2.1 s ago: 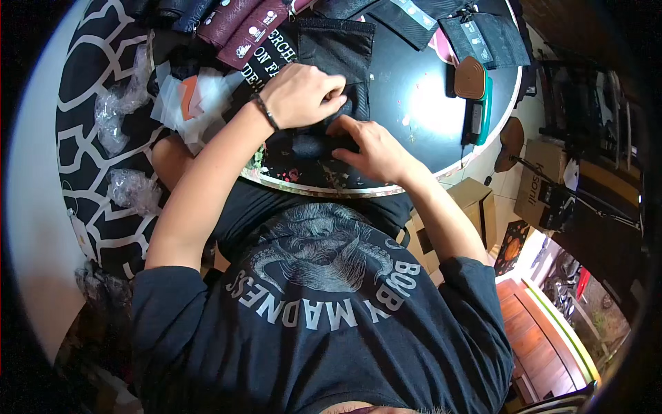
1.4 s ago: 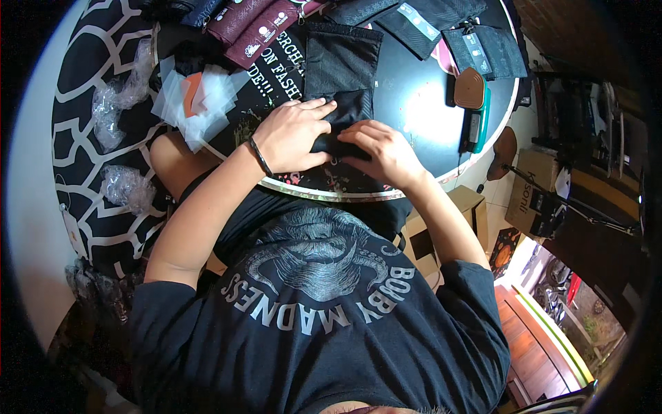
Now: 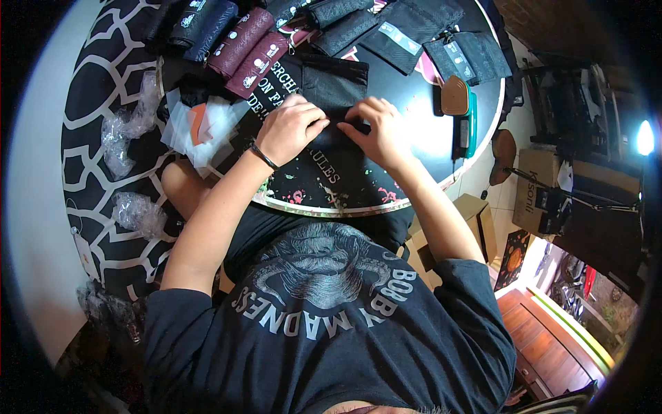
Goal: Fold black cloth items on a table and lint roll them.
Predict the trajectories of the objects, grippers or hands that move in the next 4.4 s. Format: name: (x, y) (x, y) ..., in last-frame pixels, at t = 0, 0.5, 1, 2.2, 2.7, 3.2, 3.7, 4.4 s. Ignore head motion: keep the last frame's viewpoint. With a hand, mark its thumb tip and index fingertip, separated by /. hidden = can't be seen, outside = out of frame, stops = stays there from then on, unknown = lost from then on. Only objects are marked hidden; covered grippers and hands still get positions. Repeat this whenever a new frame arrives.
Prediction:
black fabric roll-up pouch: (333, 109) (334, 122) (331, 134) (330, 97) (338, 106) (353, 112) (306, 196) (223, 22)
left hand: (325, 122)/(321, 120) (330, 138)/(321, 124) (329, 139)/(314, 135) (328, 102)/(317, 89) (333, 120)/(339, 80) (347, 124)/(345, 92) (327, 213)/(328, 182) (250, 25)/outside
right hand: (341, 128)/(351, 119) (340, 156)/(338, 126) (334, 155)/(339, 132) (336, 107)/(342, 90) (338, 93)/(350, 84) (384, 93)/(390, 80) (309, 197)/(316, 145) (326, 199)/(318, 166)

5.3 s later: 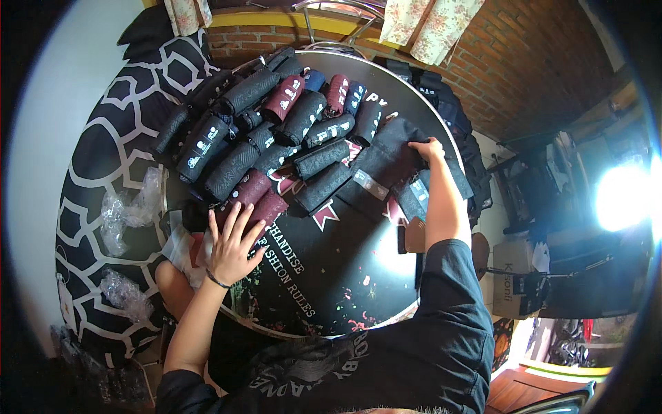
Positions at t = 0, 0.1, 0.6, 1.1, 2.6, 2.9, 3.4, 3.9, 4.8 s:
black fabric roll-up pouch: (384, 166) (388, 164) (438, 103) (332, 346) (344, 287) (350, 247) (310, 255) (306, 248) (302, 259)
left hand: (261, 249)/(262, 221) (263, 250)/(267, 226) (263, 249)/(265, 224) (320, 335)/(334, 302) (311, 318)/(325, 296) (274, 278)/(248, 160) (283, 145)/(276, 120) (293, 145)/(292, 126) (295, 326)/(291, 287)
right hand: (408, 145)/(429, 139) (412, 142)/(428, 134) (461, 113)/(480, 101) (358, 363)/(349, 373) (334, 307)/(350, 255) (345, 309)/(366, 238) (323, 277)/(322, 248) (328, 306)/(328, 287) (300, 314)/(299, 296)

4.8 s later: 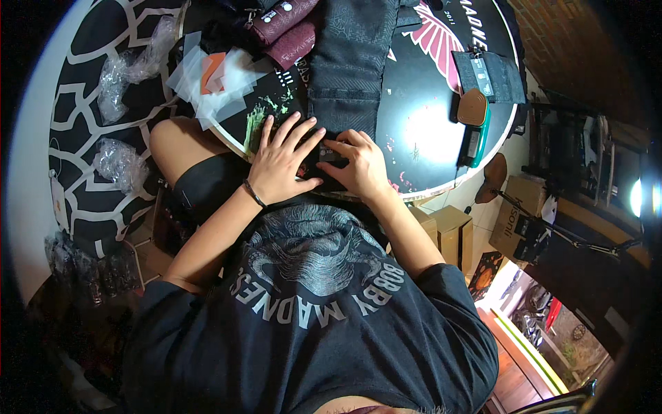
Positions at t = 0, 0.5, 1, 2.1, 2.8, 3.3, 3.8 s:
translucent transfer film strip: (330, 154) (329, 150) (340, 149) (423, 138) (269, 125) hidden hidden
right hand: (323, 165)/(326, 142) (326, 159)/(330, 154) (345, 149)/(353, 148) (427, 147)/(426, 154) (324, 182)/(325, 167) (472, 145)/(498, 147) (463, 145)/(481, 134)

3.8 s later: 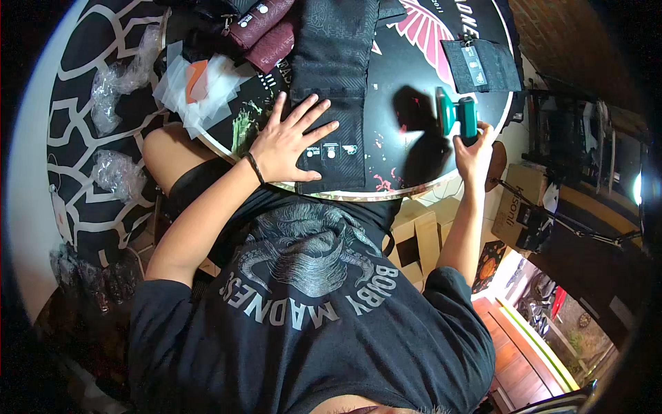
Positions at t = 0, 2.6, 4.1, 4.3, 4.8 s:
teal mini iron: (457, 114) (339, 158) (322, 157) stops
right hand: (457, 136)/(476, 124) (349, 169)/(350, 148) (337, 168)/(334, 145) (336, 167)/(335, 145) (329, 164)/(333, 143)

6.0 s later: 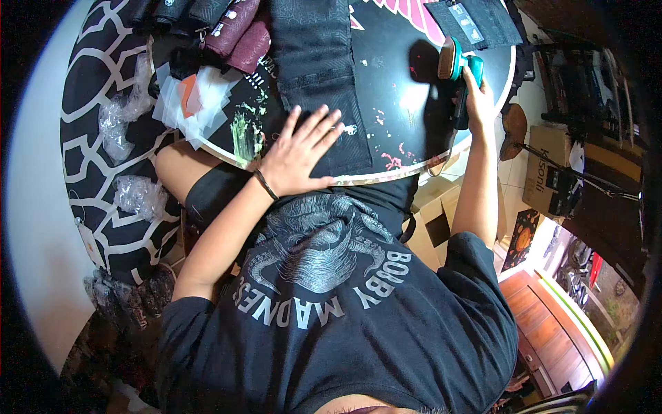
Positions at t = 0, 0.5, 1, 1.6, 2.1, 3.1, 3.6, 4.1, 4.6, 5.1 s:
black fabric roll-up pouch: (319, 72) (319, 72) (319, 61) (323, 65) (385, 158) (340, 63) (335, 72) (336, 72) (336, 74) (333, 61)
left hand: (332, 180)/(340, 122) (333, 189)/(348, 150) (295, 156)/(290, 127) (295, 156)/(292, 131) (300, 78)/(363, 77) (291, 42)/(295, 11) (322, 168)/(319, 148) (320, 150)/(312, 144) (316, 154)/(312, 142) (314, 127)/(305, 125)
right hand: (463, 69)/(465, 73) (471, 68)/(479, 69) outside outside (464, 243)/(447, 220) (354, 167)/(341, 148) (355, 176)/(345, 160) (361, 154)/(358, 143) (360, 156)/(359, 135) (353, 141)/(343, 122)

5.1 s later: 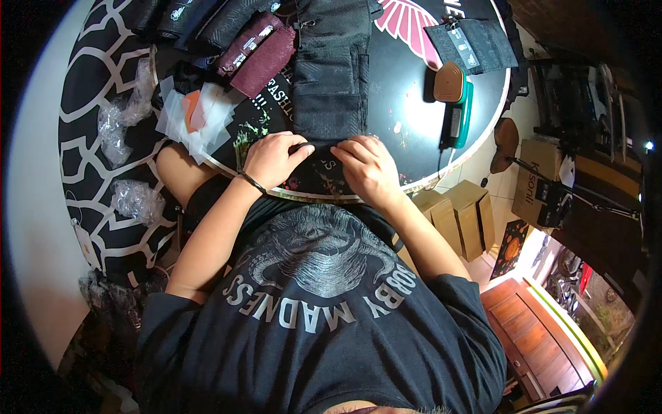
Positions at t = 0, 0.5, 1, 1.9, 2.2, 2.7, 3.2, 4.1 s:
black fabric roll-up pouch: (331, 81) (332, 76) (333, 66) (332, 108) (332, 102) (333, 101) (332, 95) (328, 116)
left hand: (311, 147)/(302, 144) (308, 157)/(310, 136) (310, 141)/(303, 131) (322, 166)/(322, 158) (320, 165)/(322, 151) (322, 161)/(317, 142) (321, 132)/(310, 126) (324, 125)/(326, 123)
right hand: (348, 162)/(339, 144) (347, 158)/(337, 139) (344, 139)/(344, 122) (342, 183)/(336, 166) (344, 178)/(334, 158) (341, 162)/(339, 140) (339, 140)/(340, 121) (343, 174)/(332, 150)

